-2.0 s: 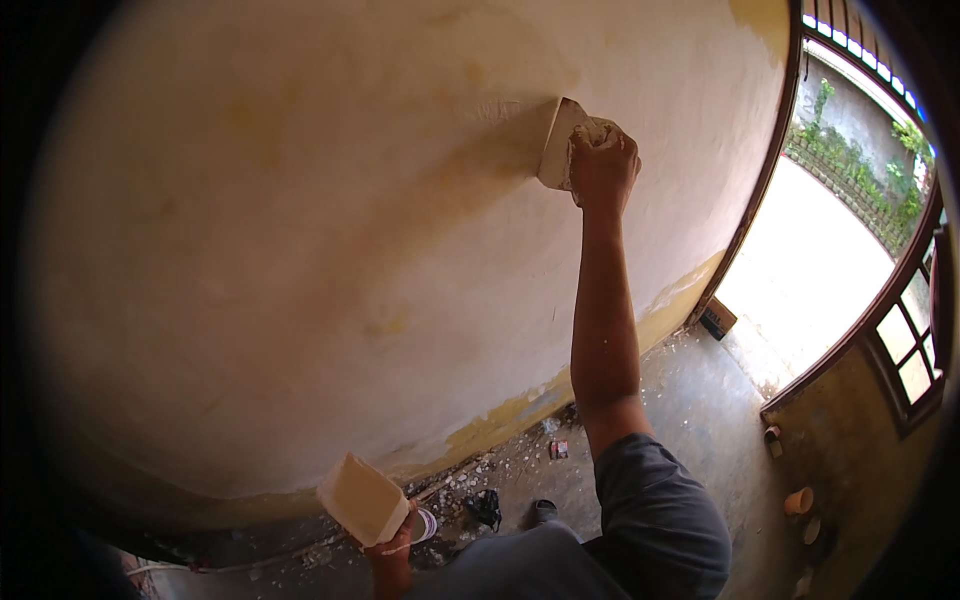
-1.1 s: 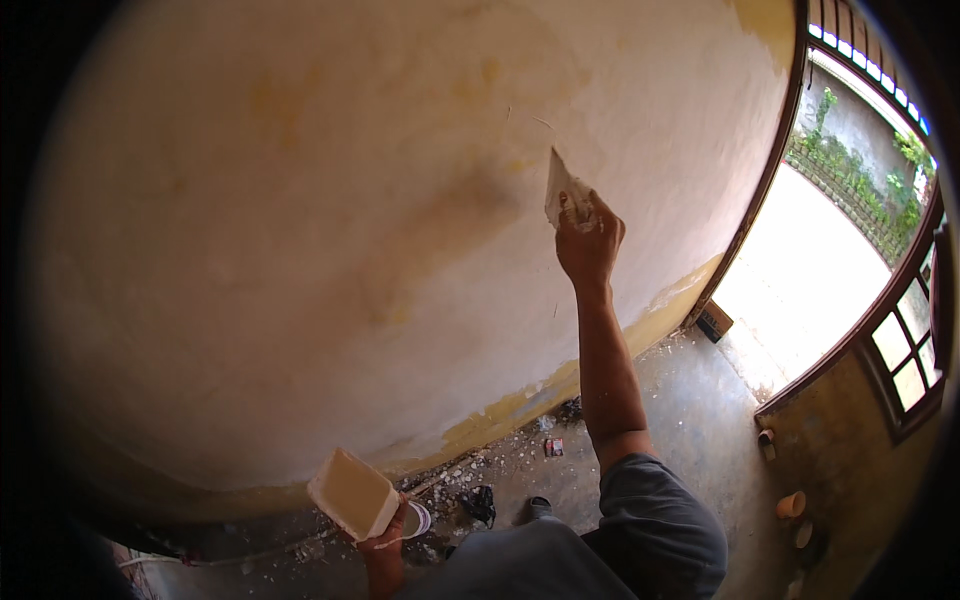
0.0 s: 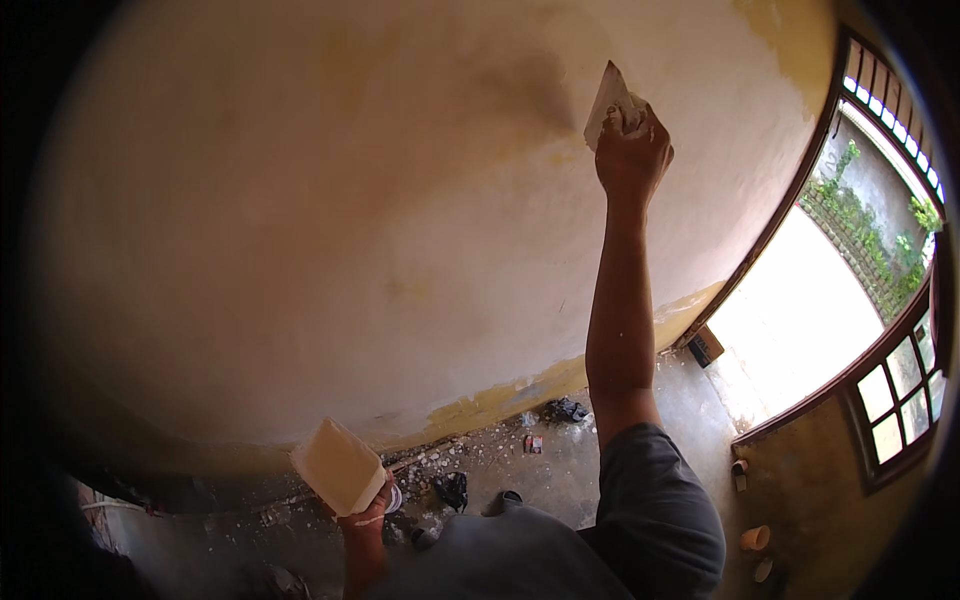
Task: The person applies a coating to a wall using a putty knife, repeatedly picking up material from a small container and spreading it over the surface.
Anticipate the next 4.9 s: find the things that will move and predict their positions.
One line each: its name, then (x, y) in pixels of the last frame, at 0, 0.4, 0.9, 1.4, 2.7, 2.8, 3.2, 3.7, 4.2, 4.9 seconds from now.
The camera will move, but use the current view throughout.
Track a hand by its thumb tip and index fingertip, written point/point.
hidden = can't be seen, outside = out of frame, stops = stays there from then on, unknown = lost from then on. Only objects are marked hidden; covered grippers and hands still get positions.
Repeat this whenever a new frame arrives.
plaster-covered putty knife: (610, 106) (497, 66) (546, 93) (594, 125) (657, 138) (603, 155) (652, 158) (638, 96) (585, 137) (602, 111)
rectangular plastic putty container: (339, 468) (339, 467) (334, 469) (337, 468) (349, 460) (346, 462) (354, 456) (349, 463) stops
left hand: (316, 486)/(337, 452) (316, 486)/(343, 454) (314, 482)/(343, 456) (314, 476)/(338, 449) (325, 472)/(350, 446) (326, 473)/(352, 449) (330, 466)/(359, 442) (327, 475)/(352, 450) stops
right hand: (615, 112)/(620, 104) (510, 91)/(507, 79) outside (585, 120)/(584, 114) (649, 156)/(651, 136) (608, 178)/(606, 164) (670, 150)/(676, 154) (634, 99)/(646, 88) (584, 151)/(589, 130) (598, 122)/(605, 116)

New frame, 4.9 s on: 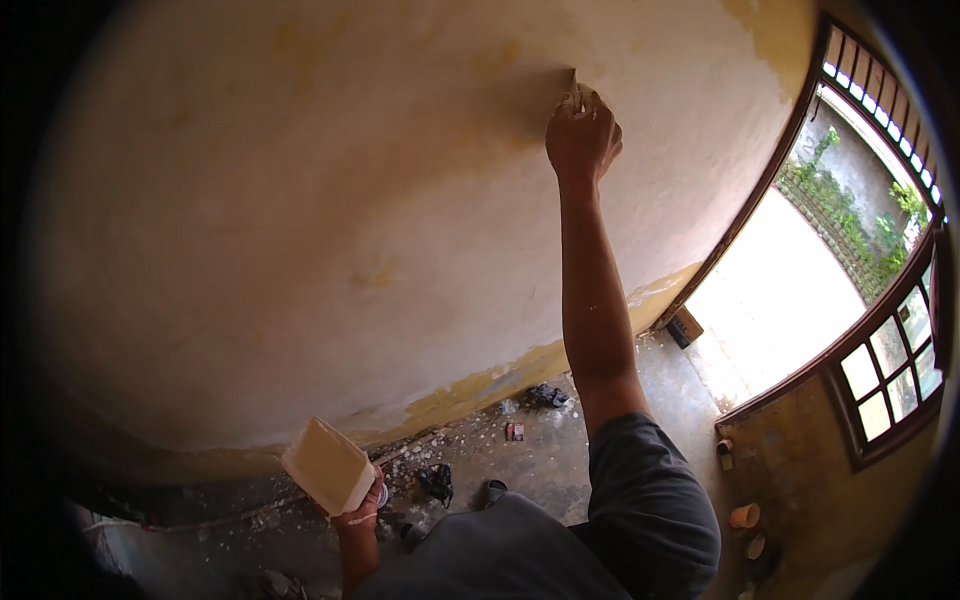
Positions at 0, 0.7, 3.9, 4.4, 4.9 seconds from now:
plaster-covered putty knife: (574, 93) (632, 9) (587, 100) (501, 280) (618, 123)
right hand: (571, 104)/(578, 98) (621, 6)/outside (588, 115)/(590, 102) (506, 286)/(502, 269) (619, 142)/(619, 123)

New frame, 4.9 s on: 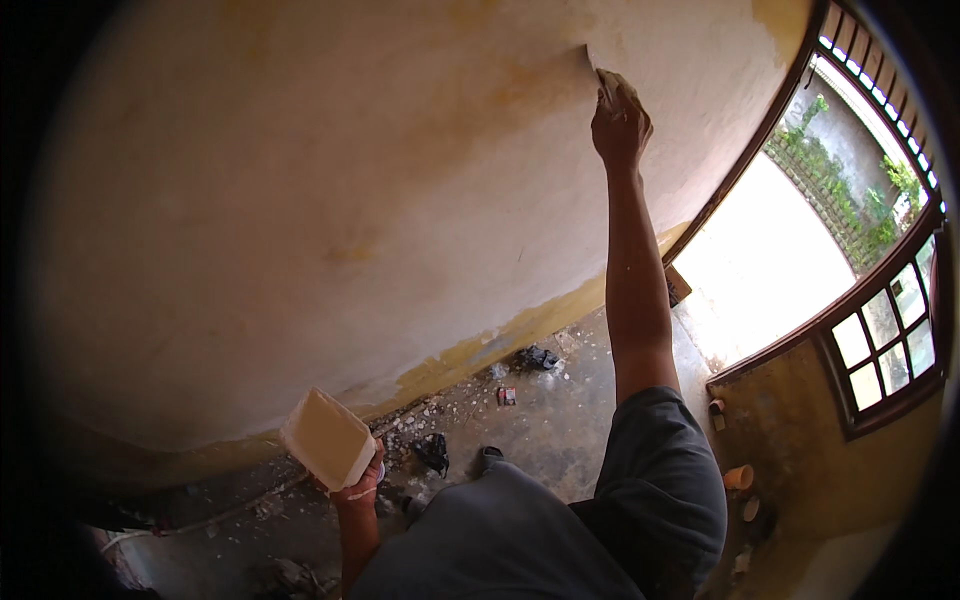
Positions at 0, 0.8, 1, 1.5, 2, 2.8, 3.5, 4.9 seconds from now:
plaster-covered putty knife: (602, 79) (354, 404) (356, 375) (332, 399) (353, 366) (346, 391) (396, 371) (680, 33)
rectangular plastic putty container: (329, 439) (349, 424) (352, 422) (354, 421) (362, 411) (362, 410) (361, 409) (344, 424)
left hand: (312, 455)/(331, 426) (321, 424)/(352, 390) (321, 426)/(349, 391) (316, 413)/(336, 377) (325, 418)/(346, 385) unknown
right hand: (603, 99)/(602, 79) (357, 395)/(345, 349) (359, 386)/(344, 342) (336, 406)/(317, 361) (357, 375)/(335, 334) (350, 396)/(328, 354) (398, 356)/(409, 321) (693, 26)/(692, 29)

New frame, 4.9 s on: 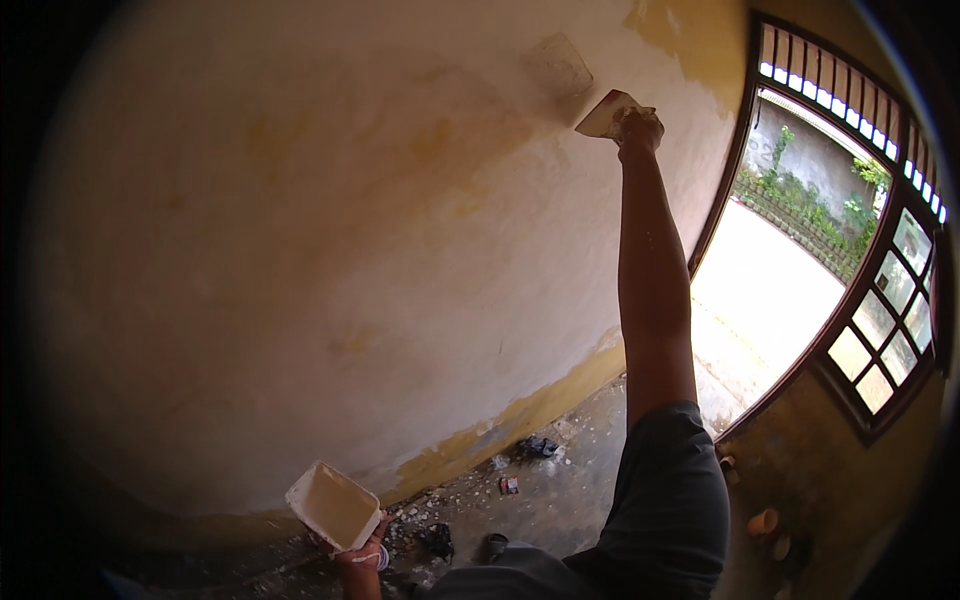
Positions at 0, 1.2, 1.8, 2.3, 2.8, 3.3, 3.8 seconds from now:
plaster-covered putty knife: (610, 117) (312, 1) (392, 25) (535, 137) (564, 136) (512, 181) (586, 180)
rectangular plastic putty container: (334, 507) (285, 543) (279, 544) (302, 525) (345, 497) (364, 495) hidden
left hand: (310, 529)/(330, 499) (271, 565)/(283, 533) (268, 565)/(280, 537) (289, 541)/(303, 517) (326, 514)/(344, 490) (346, 511)/(360, 485) unknown
right hand: (620, 107)/(621, 111) (294, 20)/(322, 9) (443, 19)/(430, 10) (538, 174)/(529, 145) (563, 135)/(568, 140) (515, 205)/(512, 180) (590, 184)/(596, 185)

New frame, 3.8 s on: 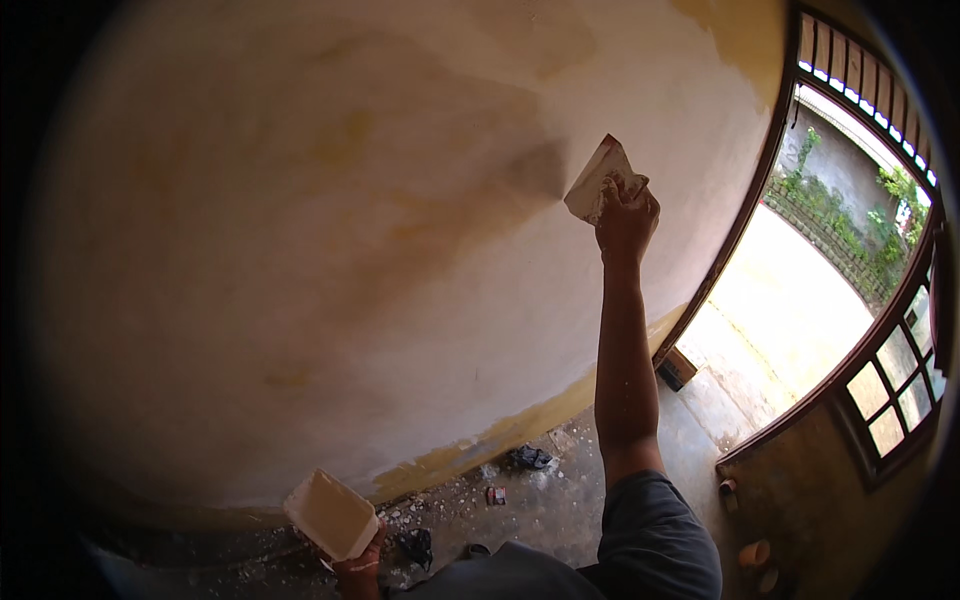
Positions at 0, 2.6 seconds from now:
plaster-covered putty knife: (602, 180) (586, 92)
right hand: (607, 185)/(615, 186) (592, 95)/(601, 87)

